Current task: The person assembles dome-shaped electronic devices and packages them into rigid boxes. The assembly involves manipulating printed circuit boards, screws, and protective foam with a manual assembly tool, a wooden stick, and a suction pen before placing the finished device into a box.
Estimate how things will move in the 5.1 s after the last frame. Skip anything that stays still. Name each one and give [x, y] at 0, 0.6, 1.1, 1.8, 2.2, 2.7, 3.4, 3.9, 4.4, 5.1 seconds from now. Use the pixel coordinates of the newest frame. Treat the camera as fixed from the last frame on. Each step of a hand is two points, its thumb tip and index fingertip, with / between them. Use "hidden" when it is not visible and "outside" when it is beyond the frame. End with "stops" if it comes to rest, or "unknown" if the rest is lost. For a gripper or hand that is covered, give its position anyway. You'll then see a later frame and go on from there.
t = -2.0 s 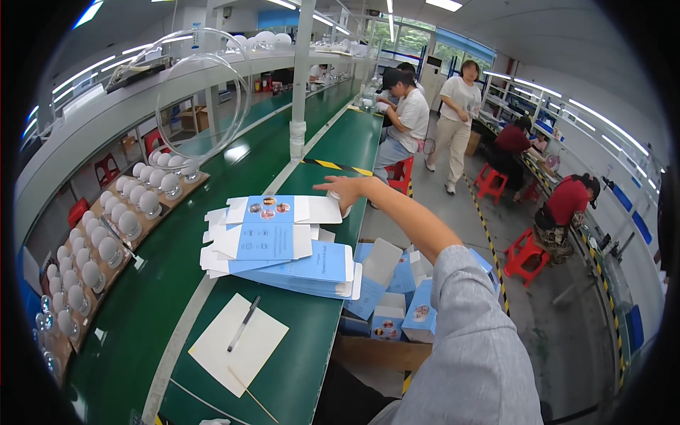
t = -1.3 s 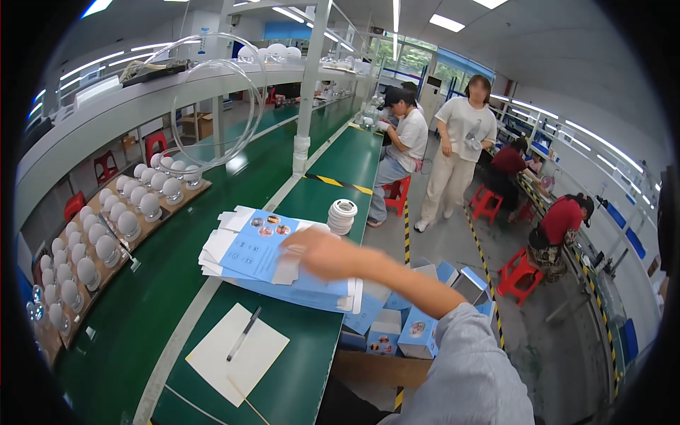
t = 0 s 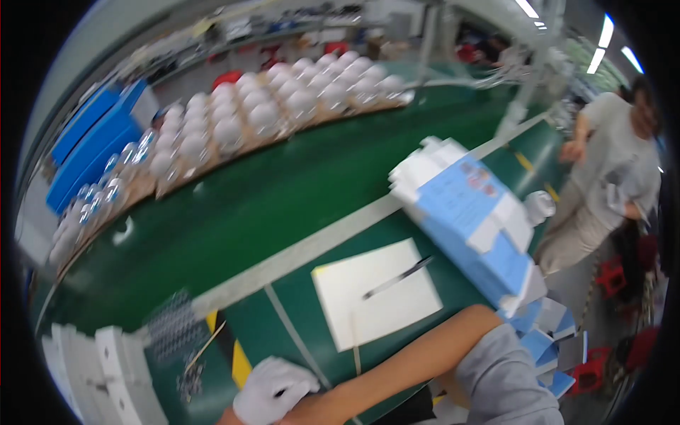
clear and white dome device: [616, 198] [616, 198] [616, 198] [435, 274] [461, 264] [492, 291] [277, 421] [265, 387] [271, 368] [297, 371]
left hand: [310, 385]/[314, 388] [306, 383]/[310, 386] [305, 383]/[309, 387] [424, 293]/[426, 240] [445, 291]/[440, 237] [400, 291]/[376, 236] [328, 419]/[300, 401] [301, 414]/[249, 365] [277, 384]/[266, 340] [315, 401]/[272, 345]
right hand: outside outside outside outside outside outside [289, 365]/[271, 373] [292, 411]/[261, 351] [288, 347]/[273, 341] [299, 334]/[280, 376]

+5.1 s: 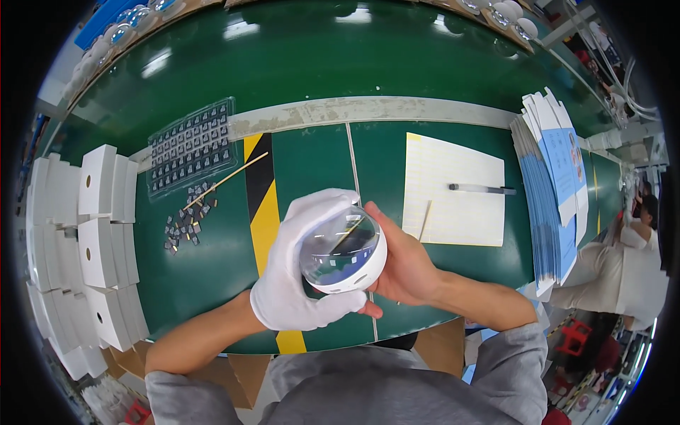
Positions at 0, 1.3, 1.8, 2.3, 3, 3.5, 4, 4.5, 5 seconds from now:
clear and white dome device: [343, 250] [340, 260] [350, 285] [348, 294] [369, 328] [348, 290] [306, 223] [305, 220] [312, 231]
small black memory card: hidden hidden hidden hidden [213, 202] [239, 186] [392, 212] [352, 235] [341, 245]
left hand: [359, 300]/[341, 204] [361, 295]/[357, 230] [360, 308]/[384, 284] [356, 324]/[370, 272] [377, 350]/[403, 335] [368, 342]/[378, 255] [351, 266]/[325, 179] [347, 259]/[313, 174] [351, 271]/[325, 188]
right hand: [371, 202]/[316, 249] [369, 208]/[318, 232] [367, 207]/[314, 242] [374, 218]/[312, 238] [226, 202]/[220, 195] [253, 189]/[245, 177] [393, 200]/[396, 194] [367, 234]/[355, 219] [364, 244]/[343, 236]

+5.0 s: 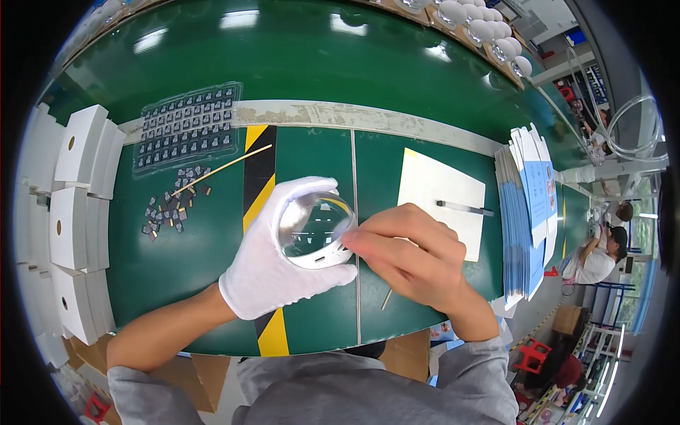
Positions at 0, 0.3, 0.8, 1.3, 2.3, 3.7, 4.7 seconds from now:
clear and white dome device: [317, 229] [320, 232] [321, 234] [319, 235] [306, 231] [326, 236] [331, 244]
thin wooden stick: [388, 296] [388, 296] [388, 296] [388, 296] [388, 296] [436, 268] [448, 283]
left hand: [348, 274]/[330, 189] [350, 279]/[333, 192] [351, 277]/[333, 191] [351, 279]/[333, 191] [312, 239]/[323, 184] [352, 290]/[348, 200] [353, 297]/[354, 208]
right hand: [363, 247]/[350, 237] [362, 256]/[348, 245] [365, 258]/[349, 246] [361, 249]/[359, 239] [430, 254]/[414, 241] [411, 277]/[448, 261] [387, 272]/[412, 270]

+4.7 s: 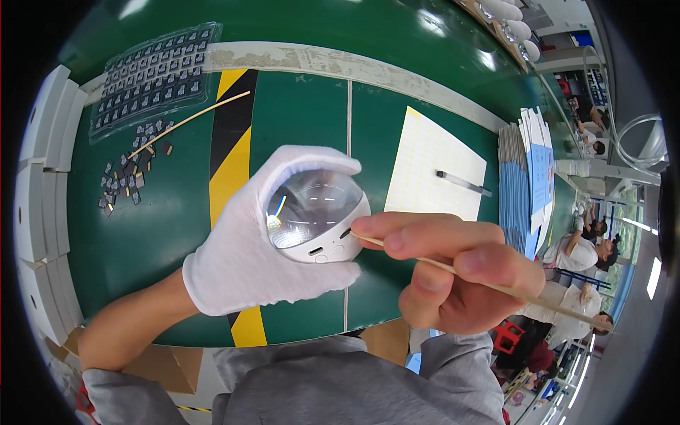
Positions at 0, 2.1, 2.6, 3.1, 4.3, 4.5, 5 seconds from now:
clear and white dome device: [318, 216] [303, 225] [292, 199] hidden [313, 210] [298, 203] [256, 134]
thin wooden stick: [473, 278] [346, 173] stops
metal air blow gun with hose: hidden hidden hidden hidden [606, 327] [422, 303] [352, 308]
left hand: [344, 284]/[349, 171] [329, 271]/[319, 185] [319, 227]/[322, 161] [324, 223]/[326, 169] [333, 251]/[331, 177] [325, 246]/[318, 164] [307, 174]/[271, 91]
right hand: [393, 258]/[435, 262] [379, 169]/[382, 141] unknown

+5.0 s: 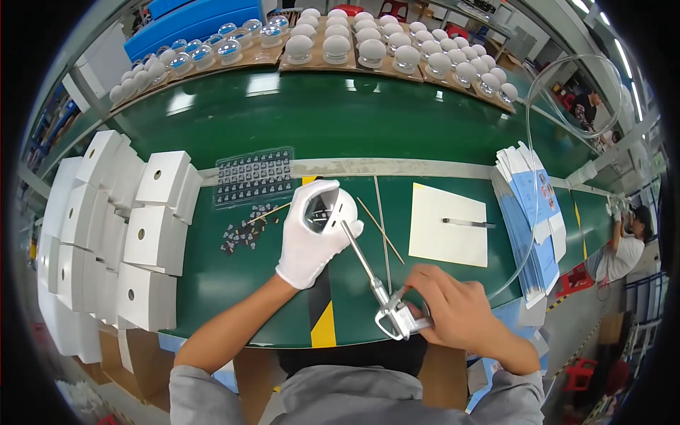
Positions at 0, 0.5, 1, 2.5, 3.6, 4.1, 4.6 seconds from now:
clear and white dome device: [329, 211] [334, 117] [314, 99] [303, 99] [310, 105] [316, 106] [380, 120]
metal air blow gun with hose: [395, 314] [376, 211] [348, 181] [347, 176] [349, 179] [354, 177] [468, 241]
left hand: [358, 229]/[334, 189] [360, 116]/[329, 89] [319, 95]/[309, 73] [325, 95]/[299, 74] [333, 103]/[306, 78] [339, 105]/[312, 80] [417, 141]/[401, 77]
right hand: [424, 312]/[409, 279] [395, 227]/[395, 197] [372, 197]/[373, 170] [368, 194]/[366, 169] [371, 199]/[369, 177] [378, 200]/[374, 177] [475, 243]/[472, 216]

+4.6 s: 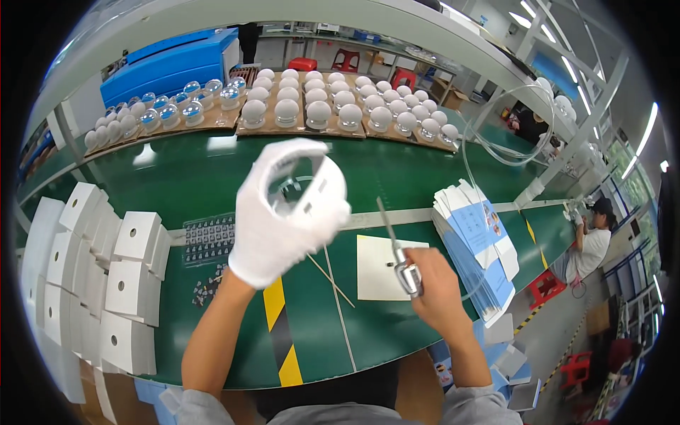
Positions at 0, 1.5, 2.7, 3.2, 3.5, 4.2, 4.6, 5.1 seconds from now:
clear and white dome device: [306, 189] [320, 301] [317, 320] [333, 322] [336, 324] [325, 325] [329, 326] [323, 326]
metal air blow gun with hose: [408, 276] [390, 284] stops
left hand: [338, 203]/[320, 150] [332, 313]/[334, 275] [321, 335]/[325, 295] [335, 339]/[343, 304] [335, 336]/[344, 306] [326, 341]/[335, 306] [330, 347]/[340, 310] [321, 351]/[332, 305]
right hand: [415, 277]/[406, 254] [324, 255]/[297, 284] [298, 399]/[310, 385] [275, 224]/[278, 234] [262, 262]/[257, 257] [324, 272]/[319, 268] [226, 155]/[220, 140] [209, 169]/[205, 155]

